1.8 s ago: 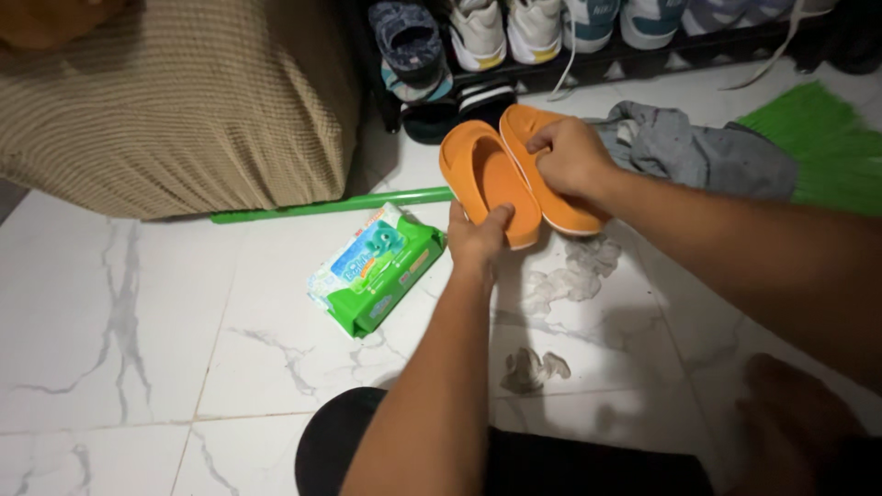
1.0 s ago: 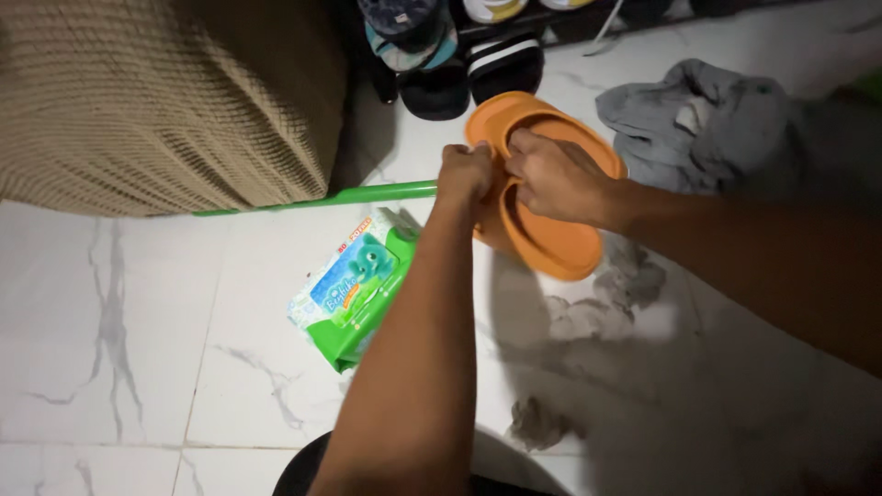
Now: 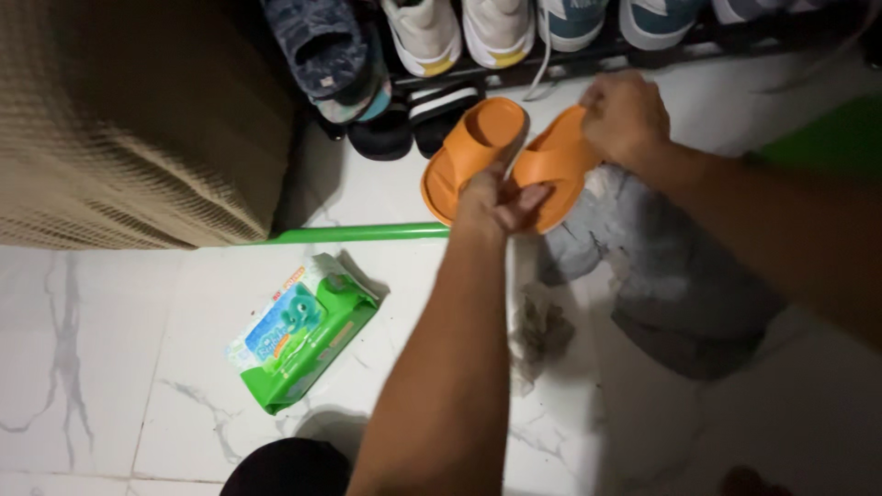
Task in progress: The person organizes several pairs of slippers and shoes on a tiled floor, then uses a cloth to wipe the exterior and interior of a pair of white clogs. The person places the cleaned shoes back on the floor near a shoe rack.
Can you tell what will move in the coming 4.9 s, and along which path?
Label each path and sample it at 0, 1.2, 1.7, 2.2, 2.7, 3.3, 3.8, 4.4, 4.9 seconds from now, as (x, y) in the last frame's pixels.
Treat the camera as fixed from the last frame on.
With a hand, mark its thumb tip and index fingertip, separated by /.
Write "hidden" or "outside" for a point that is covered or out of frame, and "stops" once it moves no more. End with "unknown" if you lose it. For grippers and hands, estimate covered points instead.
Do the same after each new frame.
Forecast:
orange flip-flop: (473, 154) (514, 126) (503, 109) (508, 97) (501, 109) (505, 108) (505, 97) (497, 122) (497, 122)
orange flip-flop: (557, 165) (580, 129) (567, 105) (572, 90) (563, 106) (570, 97) (571, 98) (560, 118) (560, 118)
grey cloth: (668, 269) (668, 269) (668, 269) (668, 269) (668, 269) (668, 269) (668, 269) (679, 309) (676, 394)
green broom: (434, 230) (434, 230) (434, 230) (434, 230) (434, 230) (434, 230) (434, 230) (495, 256) (473, 313)
left hand: (498, 160)/(514, 160) (516, 132)/(510, 129) (536, 126)/(503, 134) (547, 126)/(542, 132) (531, 126)/(529, 134) (552, 127)/(552, 139) (537, 110)/(532, 119) (524, 272)/(514, 236) (344, 350)/(255, 303)
right hand: (589, 121)/(585, 102) (586, 131)/(574, 94) (578, 137)/(583, 98) (559, 136)/(585, 104) (562, 132)/(592, 105) (568, 139)/(590, 116) (583, 111)/(598, 84) (577, 177)/(576, 150) (430, 319)/(406, 290)

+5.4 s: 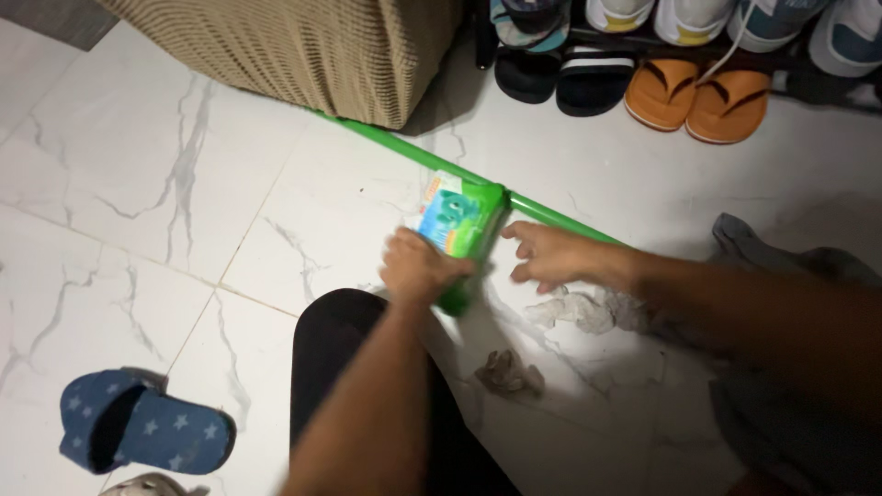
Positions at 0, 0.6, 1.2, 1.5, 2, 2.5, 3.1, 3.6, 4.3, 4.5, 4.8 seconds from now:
green wet wipes pack: (455, 234) (480, 248) (351, 272) (371, 269) (433, 246) (482, 249) stops
white clog: hidden outside outside outside (102, 271) (530, 172) (552, 194) (610, 198) stops
white clog: (143, 486) (143, 486) outside outside (219, 270) (626, 195) (659, 195) (777, 226) stops
crumpled white wipe: (572, 310) (572, 310) (572, 310) (572, 310) (572, 310) (572, 310) (572, 310) (569, 276) (615, 205) (586, 202) (600, 195)
blue star-patterned slipper: (146, 424) (146, 424) (146, 424) (152, 406) (128, 371) (177, 344) stops
left hand: (477, 268)/(404, 236) (333, 260)/(329, 253) outside outside/(115, 495) (223, 253)/(166, 239) (575, 203)/(526, 160) (542, 195)/(530, 159) (482, 196)/(475, 186) (596, 196)/(591, 200) (586, 185)/(581, 186) (553, 183)/(549, 182)
right hand: (509, 280)/(504, 237) (494, 248)/(488, 215) (378, 261)/(375, 219) (398, 256)/(395, 221) (467, 234)/(465, 214) (590, 181)/(597, 161) (628, 185)/(649, 157) (595, 270)/(584, 273) (643, 208)/(627, 205) (621, 207)/(602, 203) (657, 184)/(634, 180)

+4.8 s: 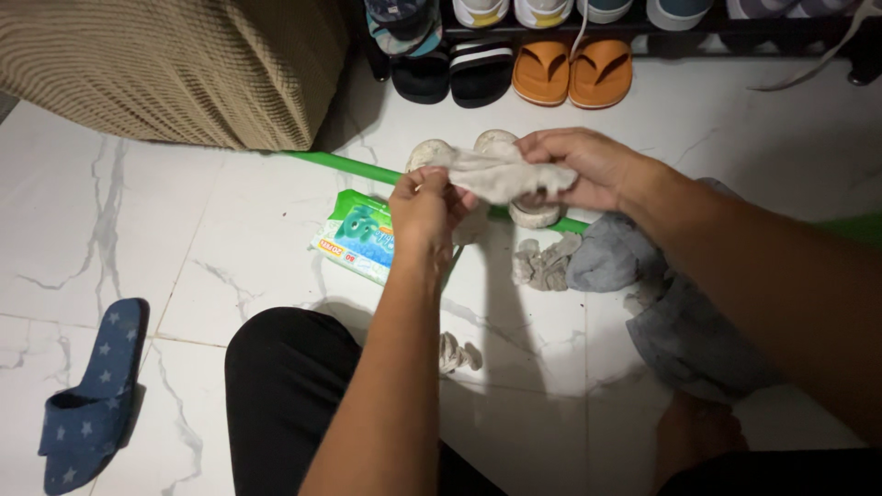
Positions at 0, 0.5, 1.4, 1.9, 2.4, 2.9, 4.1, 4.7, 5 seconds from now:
white clog: (436, 165) (444, 181) (467, 114) (357, 67) (343, 16) outside (336, 38) (306, 29) (326, 2)
crumpled white wipe: (502, 175) (533, 136) (509, 125) (431, 4) (386, 26) (340, 49) (450, 49) outside hidden
left hand: (439, 169)/(438, 170) (440, 204)/(411, 197) (458, 156)/(437, 158) (284, 86)/(371, 22) (274, 19)/outside (240, 7)/outside (285, 32)/outside (259, 15)/outside (277, 13)/outside
right hand: (526, 154)/(510, 154) (546, 120)/(542, 117) (492, 144)/(512, 126) outside (446, 107)/(416, 125) (436, 105)/(361, 109) (468, 16)/(407, 11) outside (388, 111)/(407, 102)

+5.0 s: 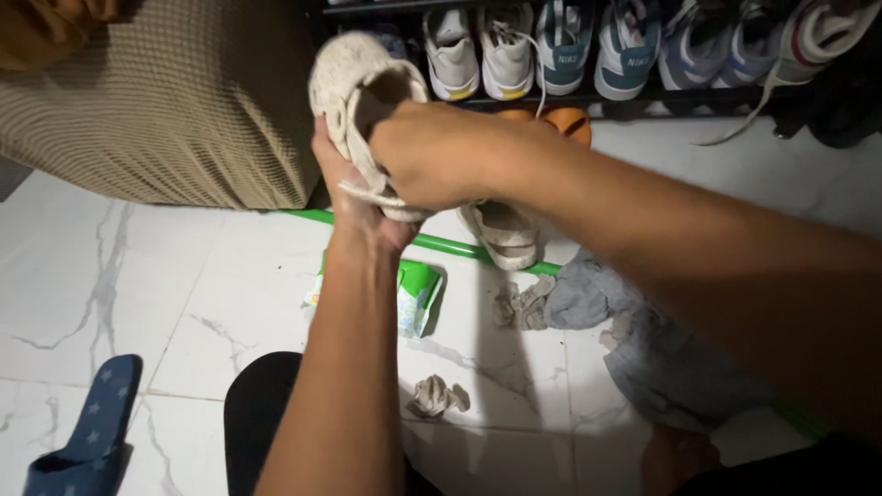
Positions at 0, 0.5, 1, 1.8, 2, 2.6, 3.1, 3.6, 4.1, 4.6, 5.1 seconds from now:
white clog: (369, 121) (383, 131) (381, 130) (378, 95) (416, 113) (359, 118) (372, 103) (376, 120) (401, 176) (452, 233) (477, 266)
crumpled white wipe: hidden hidden hidden hidden hidden (438, 83) (443, 93) (448, 102) (480, 111) (523, 163) (536, 164)
left hand: (313, 114)/(387, 85) (329, 119)/(404, 100) (328, 125)/(388, 95) (322, 87)/(392, 60) (356, 96)/(422, 75) (292, 108)/(354, 77) (303, 93)/(367, 65) (314, 121)/(366, 85) (352, 180)/(392, 154) (412, 236)/(454, 222) (462, 259)/(434, 265)
right hand: (394, 182)/(408, 175) (411, 185)/(384, 160) (406, 195)/(398, 183) (416, 136)/(408, 144) (407, 149)/(386, 107) (475, 60)/(432, 54) (427, 191)/(410, 184) (488, 97)/(460, 71) (523, 114)/(516, 106) (542, 140)/(536, 130) (559, 153)/(553, 142)

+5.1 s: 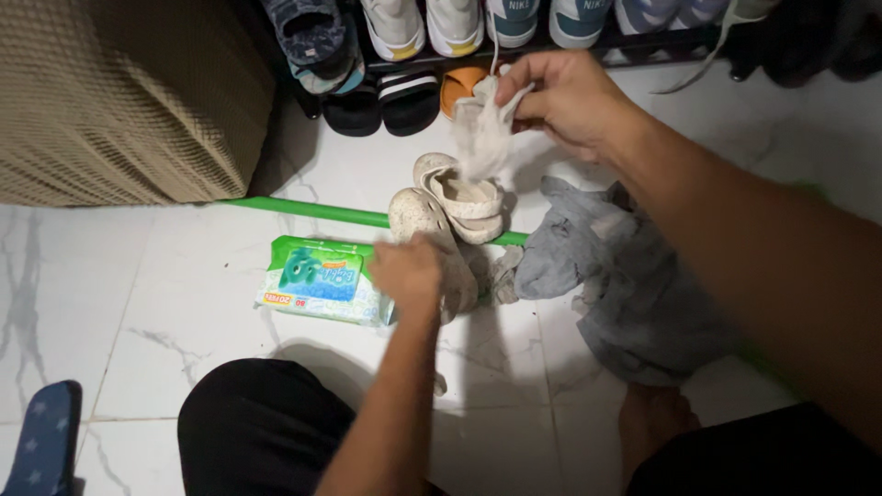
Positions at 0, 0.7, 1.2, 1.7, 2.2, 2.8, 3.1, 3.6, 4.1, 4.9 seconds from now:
white clog: (433, 248) (428, 298) stops
white clog: (460, 197) (460, 197) (459, 169) (463, 171) (362, 123) (234, 93) (240, 95) (315, 85) (193, 98) (283, 68)
crumpled white wipe: (485, 127) (518, 138) hidden hidden hidden (382, 123) (367, 147) (358, 123) (346, 95) hidden
left hand: (418, 238)/(389, 247) (428, 201)/(420, 189) (479, 231)/(470, 216) (445, 226)/(444, 216) (320, 147)/(402, 140) (197, 110)/(286, 60) (192, 115)/(256, 57) (305, 140)/(340, 90) (211, 92)/(250, 66) (185, 102)/(342, 41)
right hand: (511, 111)/(502, 98) (530, 140)/(522, 135) (480, 185)/(478, 185) (481, 232)/(475, 237) (425, 210)/(399, 190) (359, 134)/(350, 108) (356, 170)/(368, 148) (267, 193)/(299, 194) (297, 115)/(330, 126) (326, 58)/(330, 64)

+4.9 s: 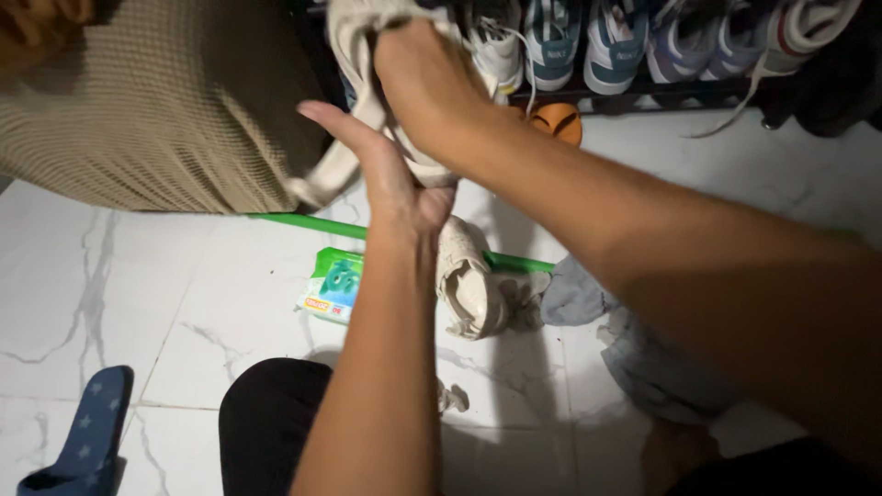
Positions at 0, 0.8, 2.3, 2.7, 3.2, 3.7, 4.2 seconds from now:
white clog: (386, 83) (376, 121) (394, 119) (378, 141) (376, 136) (361, 152) (387, 151)
crumpled white wipe: hidden hidden hidden (449, 136) (433, 128) (448, 186) (425, 71)
left hand: (299, 108)/(412, 71) (314, 152)/(409, 130) (329, 120)/(408, 114) (310, 139)/(392, 109) (309, 163)/(396, 115) (318, 140)/(391, 130) (398, 162)/(421, 146)
right hand: (400, 83)/(402, 88) (405, 173)/(408, 167) (434, 195)/(416, 194) (455, 116)/(425, 103) (431, 118)/(413, 103) (424, 166)/(403, 153) (428, 78)/(417, 67)

